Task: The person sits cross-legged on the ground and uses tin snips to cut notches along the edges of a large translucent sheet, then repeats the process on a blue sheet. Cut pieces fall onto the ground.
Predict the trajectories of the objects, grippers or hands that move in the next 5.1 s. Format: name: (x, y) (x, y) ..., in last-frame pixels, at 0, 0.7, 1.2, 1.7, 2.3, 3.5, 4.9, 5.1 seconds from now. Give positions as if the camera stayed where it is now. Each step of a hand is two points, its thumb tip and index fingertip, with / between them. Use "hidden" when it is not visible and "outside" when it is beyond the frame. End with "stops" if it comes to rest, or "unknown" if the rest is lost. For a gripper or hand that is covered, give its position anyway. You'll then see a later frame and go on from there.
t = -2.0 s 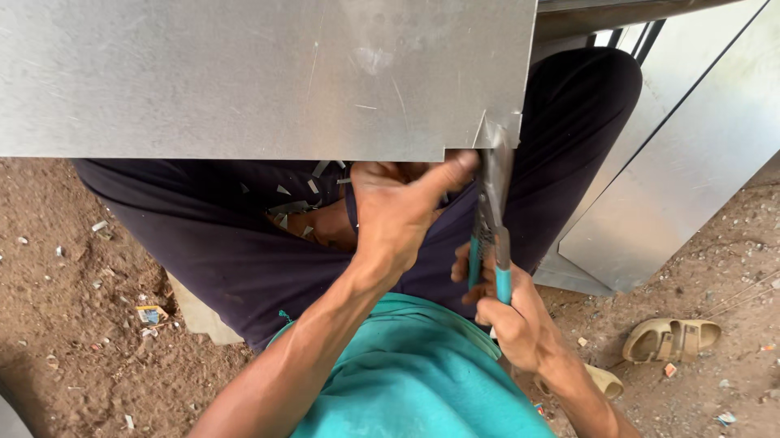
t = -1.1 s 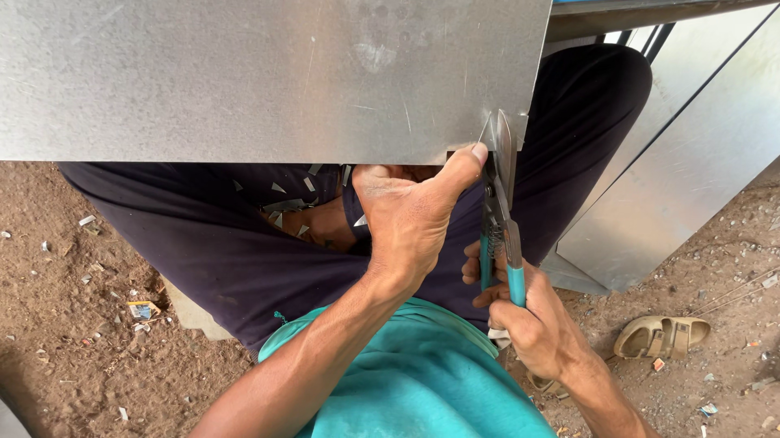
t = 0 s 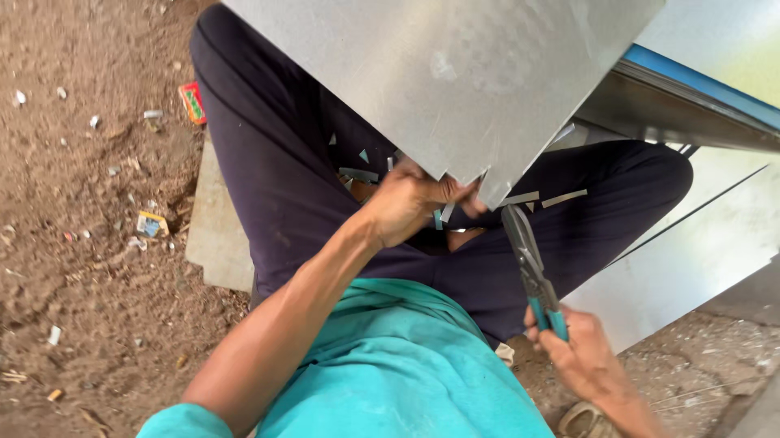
tin snips with teal handles: (533, 274) (553, 232) (575, 238) (522, 230) (428, 216) (482, 247) (499, 270) (503, 271)
silver metal sheet: (451, 73) (440, 60) (420, 1) outside (432, 34) (386, 103) (383, 90) (418, 92)
left hand: (466, 185)/(465, 177) (468, 181)/(455, 161) (446, 174)/(444, 151) (390, 131)/(411, 127) (345, 155)/(345, 120) (464, 178)/(474, 176) (466, 197)/(460, 198) (446, 173)/(450, 169)
right hand: (543, 336)/(527, 325) (593, 307)/(571, 271) (608, 280)/(605, 271) unknown

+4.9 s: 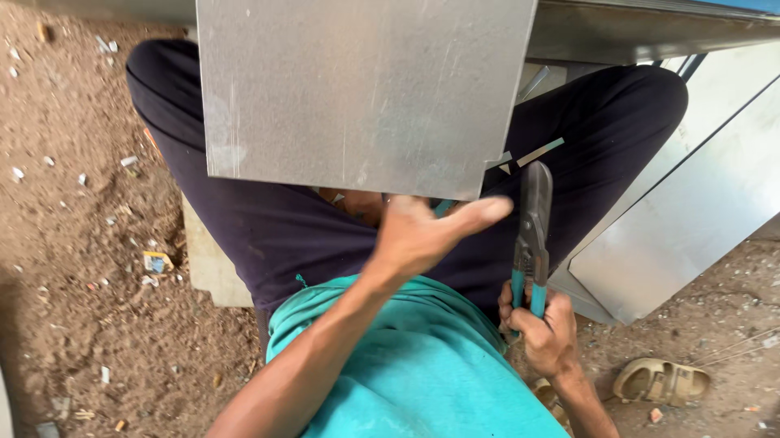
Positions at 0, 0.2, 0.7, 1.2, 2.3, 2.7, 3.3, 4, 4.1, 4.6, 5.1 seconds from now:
tin snips with teal handles: (531, 243) (535, 245) (517, 241) (484, 266) (530, 274) (517, 265) (473, 246) (455, 240) (466, 250) (457, 216) (487, 216)
silver metal sheet: (360, 88) (393, 82) (417, 95) (351, 82) (430, 63) (429, 56) (542, 51) outside outside (733, 136) (699, 154)
left hand: (475, 184)/(469, 185) (447, 163)/(452, 154) (512, 178)/(509, 168) (337, 144)/(341, 157) (448, 218)/(435, 203) (446, 208)/(438, 214) (379, 170)/(385, 159) (396, 142)/(396, 106) (413, 107)/(403, 28) (638, 253)/(639, 176) outside
right hand: (517, 316)/(506, 306) (502, 320)/(485, 286) (485, 306)/(473, 290) (500, 334)/(475, 296) (538, 336)/(523, 322) (534, 329)/(530, 327) (497, 328)/(469, 289) (494, 300)/(484, 292) (488, 305)/(481, 299) (464, 280)/(457, 289) (487, 279)/(471, 271)

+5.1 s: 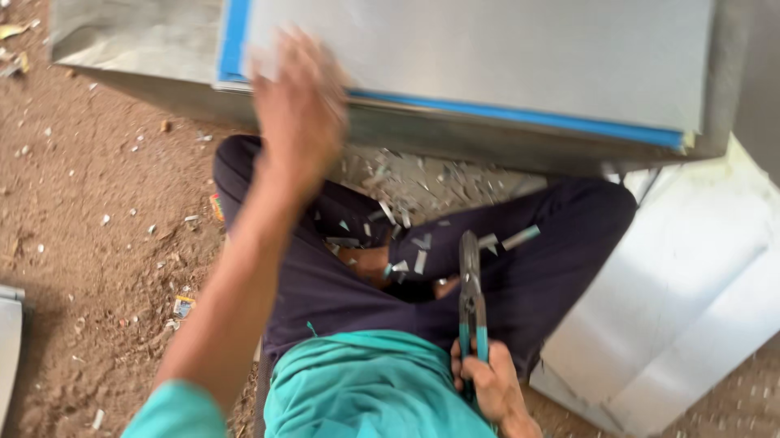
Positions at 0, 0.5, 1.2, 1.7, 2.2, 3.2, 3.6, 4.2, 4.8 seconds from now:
tin snips with teal handles: (472, 304) (434, 292) (423, 236) (509, 301) (492, 295) (511, 290) (505, 302) (486, 327) (430, 275)
silver metal sheet: (475, 49) (350, 97) (268, 125) (347, 90) (473, 130) (453, 131) (413, 154) (409, 129) (375, 134)
left hand: (346, 41)/outside (296, 210)/(296, 203) (266, 230)/(251, 242) (271, 88)/(288, 136) (423, 190)/(430, 190) (421, 138)/(414, 187) (509, 221)/(507, 216) (461, 176)/(459, 176) (366, 217)/(360, 172)
right hand: (466, 364)/(453, 355) (467, 351)/(447, 318) (463, 263)/(468, 262) (530, 357)/(531, 356) (496, 357)/(479, 332) (518, 340)/(502, 319) (476, 363)/(469, 340) (484, 386)/(473, 382) (440, 345)/(420, 303)

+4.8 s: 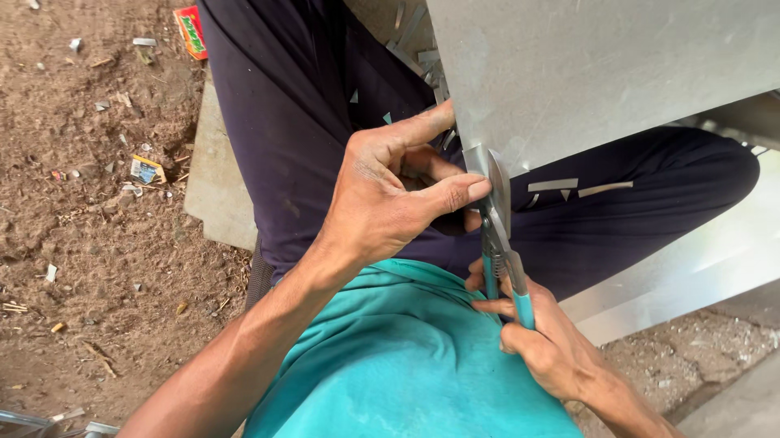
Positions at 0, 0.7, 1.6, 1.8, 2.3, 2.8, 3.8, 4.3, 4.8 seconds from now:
tin snips with teal handles: (501, 243) (526, 251) (552, 253) (553, 248) (545, 270) (543, 236) (480, 183) (534, 240) (539, 231)
silver metal sheet: (591, 63) (637, 58) (491, 47) (504, 48) outside outside outside (467, 41) (458, 45)
left hand: (481, 181)/(477, 96) (521, 153)/(511, 98) (585, 201)/(573, 189) (599, 199)/(585, 188) (686, 86)/(686, 117) (385, 47)/(392, 85) outside/(354, 34) (549, 146)/(537, 143) (557, 158)/(550, 145)
right hand: (510, 338)/(474, 269) (534, 314)/(523, 307) (518, 315)/(507, 278) (514, 297)/(505, 288) (522, 319)/(518, 310) (523, 301)/(505, 278) (484, 261)/(475, 257) (499, 310)/(487, 253) (504, 293)/(494, 255)

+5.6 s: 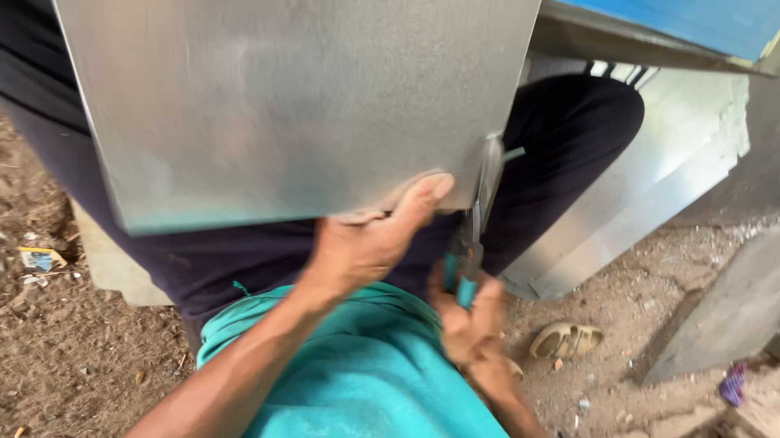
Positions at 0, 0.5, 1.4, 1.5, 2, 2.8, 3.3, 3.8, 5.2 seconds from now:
tin snips with teal handles: (474, 231) (462, 250) (428, 209) (425, 217) (401, 232) (455, 265) (450, 261) (473, 259) (468, 265)
silver metal sheet: (299, 103) (305, 38) (267, 43) (277, 45) (318, 58) (329, 46) (325, 30) (363, 83) (389, 122)
left hand: (444, 182)/(443, 175) (321, 191)/(307, 166) (226, 207)/(205, 136) (233, 204)/(217, 131) (303, 198)/(283, 135) (362, 201)/(348, 153) (329, 162)/(325, 149) (430, 203)/(417, 206) (448, 202)/(435, 197)
right hand: (451, 283)/(448, 274) (465, 310)/(458, 304) (463, 284)/(458, 262) (454, 309)/(437, 266) (408, 329)/(391, 278) (454, 338)/(446, 328) (450, 328)/(438, 320) (449, 339)/(436, 296) (444, 330)/(431, 316)

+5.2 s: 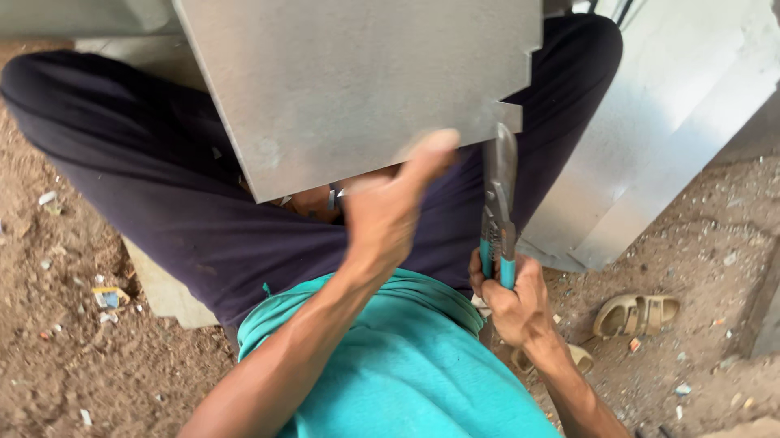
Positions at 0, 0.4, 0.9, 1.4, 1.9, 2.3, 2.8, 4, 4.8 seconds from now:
tin snips with teal handles: (498, 213) (429, 238) (432, 225) (423, 243) (414, 217) (441, 210) (429, 201) (393, 203) (436, 201)
silver metal sheet: (360, 79) (402, 47) outside outside (685, 134) (685, 134) (685, 134) (713, 149) (729, 110)
left hand: (440, 141)/(433, 145) (305, 195)/(302, 170) (320, 207)/(291, 192) (544, 202)/(553, 75) (569, 222)/(545, 164) (563, 240)/(529, 165) (659, 306)/(634, 225) (638, 255)/(663, 221) (369, 43)/(389, 34)
right hand: (488, 283)/(473, 274) (462, 315)/(431, 280) (480, 267)/(474, 268) (429, 268)/(430, 271) (438, 277)/(434, 280) (459, 272)/(443, 267) (450, 262)/(430, 259) (410, 274)/(395, 275) (441, 265)/(426, 260)

